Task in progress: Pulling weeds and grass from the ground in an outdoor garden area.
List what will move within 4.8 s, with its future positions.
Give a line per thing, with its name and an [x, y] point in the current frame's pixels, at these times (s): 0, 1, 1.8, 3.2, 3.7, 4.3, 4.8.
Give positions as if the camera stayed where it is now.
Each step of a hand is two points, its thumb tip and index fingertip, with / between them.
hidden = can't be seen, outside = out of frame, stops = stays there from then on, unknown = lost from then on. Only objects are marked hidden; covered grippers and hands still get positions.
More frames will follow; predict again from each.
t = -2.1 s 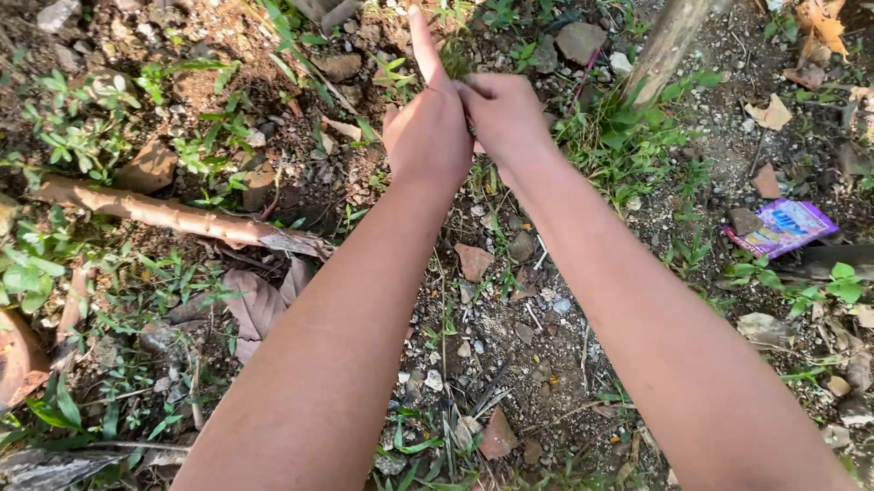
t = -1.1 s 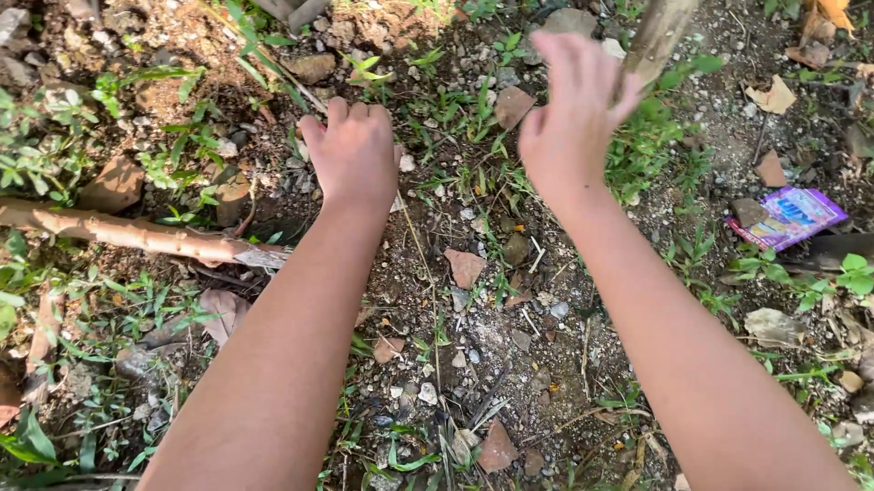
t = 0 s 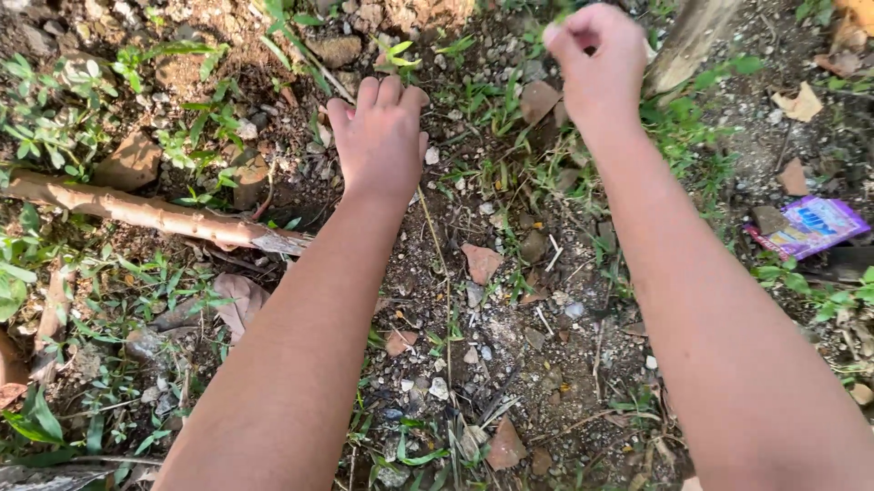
bunch of leafy green weeds: hidden [465, 98] [474, 92] [557, 44] [505, 100] [620, 61] [532, 122]
left hand: [415, 141]/[413, 104] [414, 116]/[412, 98] [414, 140]/[414, 123] [515, 44]/[510, 42] [438, 67]/[417, 48] [451, 107]/[423, 79] [453, 162]/[424, 129]
right hand: [547, 32]/[561, 37] [469, 112]/[479, 109] [442, 128]/[441, 122] [558, 58]/[561, 60] [497, 126]/[518, 125] [585, 70]/[603, 72] [514, 141]/[526, 140]

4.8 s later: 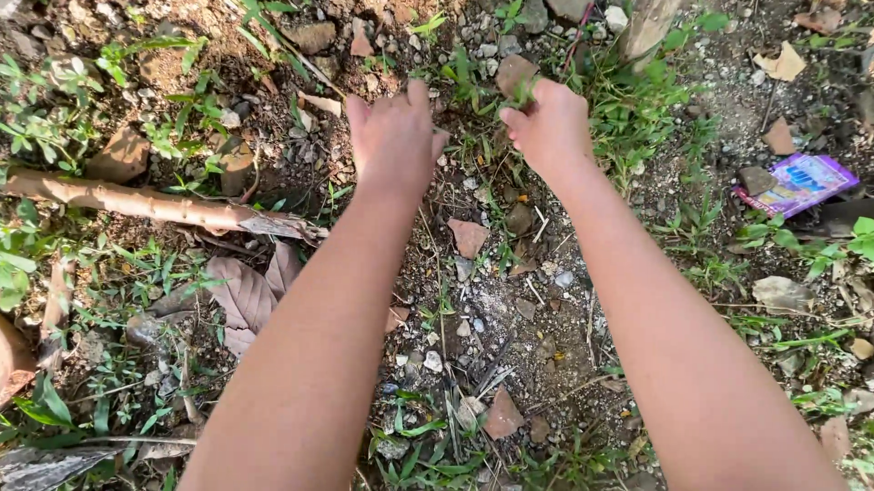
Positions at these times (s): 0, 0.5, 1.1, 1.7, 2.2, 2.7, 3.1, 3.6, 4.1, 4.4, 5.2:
bunch of leafy green weeds: [520, 95] [461, 93] [458, 34] [458, 26] [493, 7] [448, 1] outside outside outside outside outside
broad-bladed green weed: [462, 79] [387, 73] outside outside hidden hidden hidden hidden hidden hidden hidden
left hand: [441, 139]/[410, 105] [378, 108]/[367, 105] [391, 60]/[376, 60] [425, 36]/[414, 32] [396, 66]/[362, 3] [381, 72]/[367, 18] [361, 65]/[375, 5] [360, 81]/[365, 19] [356, 90]/[367, 19] [360, 78]/[373, 16] [349, 79]/[371, 15]
right hand: [503, 116]/[515, 114] [463, 106]/[465, 93] [445, 64]/[457, 57] [444, 43]/[444, 54] [493, 47]/[515, 56] [443, 20]/[462, 16] unknown

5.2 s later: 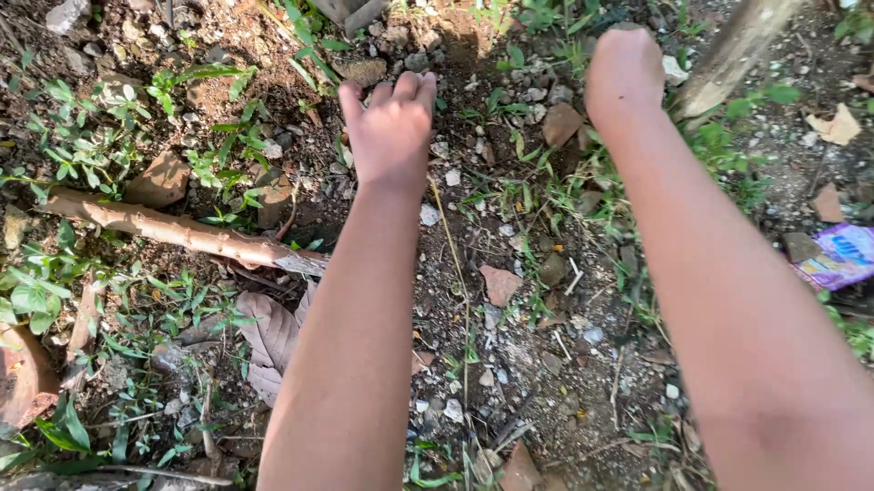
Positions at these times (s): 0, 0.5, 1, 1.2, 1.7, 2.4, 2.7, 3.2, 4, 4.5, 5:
bunch of leafy green weeds: [590, 46] [698, 156] [687, 160] hidden hidden hidden hidden hidden hidden hidden hidden
bunch of thin grassy weeds: hidden hidden hidden hidden hidden hidden hidden [463, 170] [488, 209] [463, 127] [495, 132]
left hand: [400, 131]/[426, 74] [452, 201]/[451, 162] [443, 243]/[464, 193] [424, 276]/[441, 218] [434, 282]/[461, 230] [433, 277]/[440, 221] [435, 271]/[441, 217] [432, 249]/[407, 189] [420, 253]/[398, 193] [433, 229]/[402, 187] [462, 233]/[451, 208]
right hand: [611, 66]/[612, 60] [683, 188]/[702, 151] [681, 177]/[736, 138] [639, 195]/[678, 166] [514, 266]/[492, 255] [514, 258]/[505, 242] [487, 247]/[494, 237] [481, 217]/[482, 208] [497, 246]/[496, 240] [494, 175]/[493, 177] [518, 177]/[519, 178]

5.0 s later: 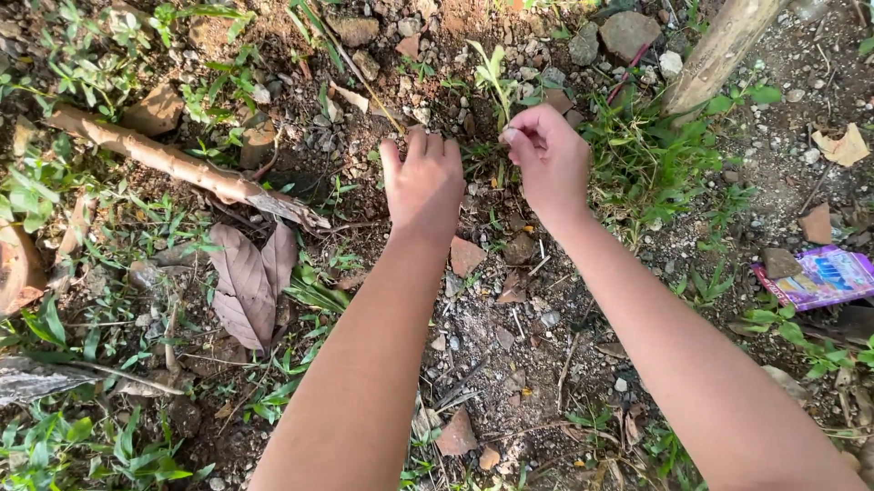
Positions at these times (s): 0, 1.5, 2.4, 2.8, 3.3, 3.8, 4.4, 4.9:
bunch of thin grassy weeds: [494, 79] [500, 171] [466, 174] [521, 183] [500, 121] [484, 151] [529, 140] [491, 178]
left hand: [450, 180]/[442, 153] [511, 179]/[508, 169] [444, 181]/[441, 143] [436, 170]/[433, 144] [458, 194]/[461, 155] [422, 152]/[424, 108] [441, 166]/[438, 147] [468, 180]/[452, 184]
right hand: [511, 130]/[512, 130] [496, 179]/[490, 154] [484, 184]/[487, 182] [531, 205]/[524, 199] [491, 136]/[483, 138] [504, 143]/[503, 126] [534, 160]/[528, 156] [501, 184]/[526, 166]

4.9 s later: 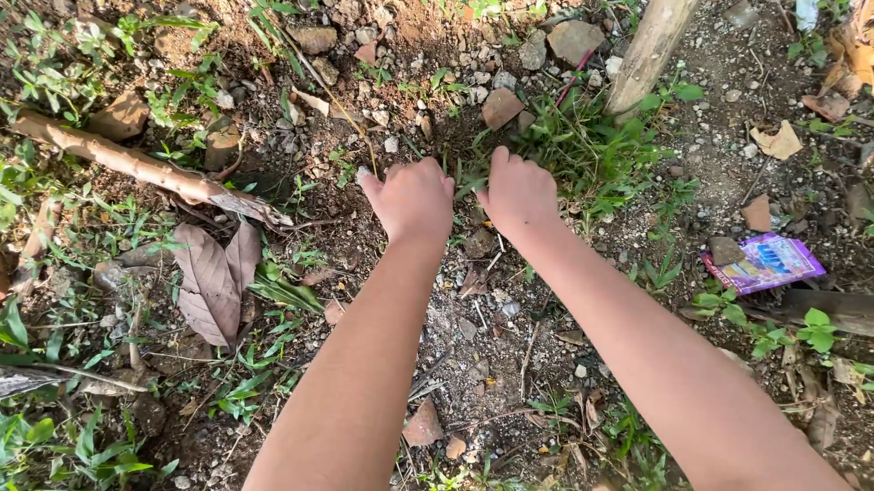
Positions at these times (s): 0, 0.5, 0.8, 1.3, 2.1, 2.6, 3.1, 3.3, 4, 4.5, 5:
bunch of thin grassy weeds: [472, 183] [488, 169] [492, 168] [573, 149] hidden hidden hidden hidden hidden hidden hidden
pale green grass sprig: hidden hidden hidden hidden hidden hidden [608, 4] [564, 19] hidden hidden hidden
small thin weed sprigs: hidden hidden hidden hidden hidden hidden hidden hidden hidden [460, 74] [428, 84]
left hand: [449, 185]/[433, 189] [443, 179]/[427, 185] [454, 181]/[442, 190] [470, 166]/[474, 165] [475, 169]/[477, 156] [478, 156]/[476, 152] [513, 73]/[506, 51] [455, 168]/[440, 146] [441, 149]/[423, 141] [400, 112]/[387, 116] [381, 136]/[367, 84]
right hand: [482, 189]/[505, 171] [497, 180]/[514, 190] [488, 184]/[495, 193] [586, 166]/[598, 161] [548, 159]/[528, 134] [479, 163]/[488, 153] [543, 69]/[568, 74] [596, 164]/[623, 173] [484, 104]/[470, 83] [481, 85]/[478, 86] [441, 84]/[437, 79]

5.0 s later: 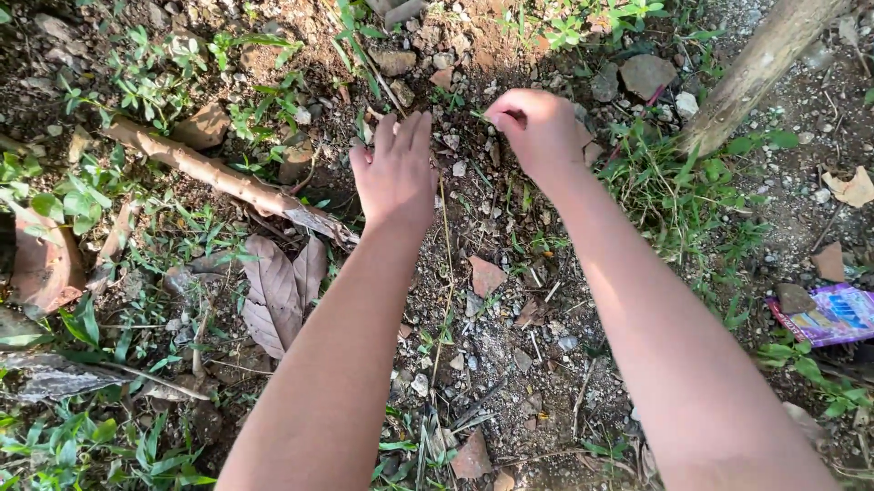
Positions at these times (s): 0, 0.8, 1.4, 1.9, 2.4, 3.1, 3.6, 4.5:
small thin weed sprigs: [481, 116] [495, 119] [380, 196] [379, 203] [403, 226] [393, 250] [448, 229] [445, 237]
left hand: [431, 164]/[422, 114] [372, 189]/[377, 137] [337, 231]/[321, 177] [296, 188]/[282, 164] [368, 242]/[373, 223] [368, 229]/[388, 219] [382, 228]/[385, 229] [388, 228]/[385, 224]
right hand: [494, 117]/[491, 112] [504, 125]/[506, 129] [377, 208]/[376, 189] [378, 215]/[387, 205] [404, 231]/[414, 225] [392, 255]/[401, 251] [457, 233]/[459, 236] [450, 254]/[453, 255]

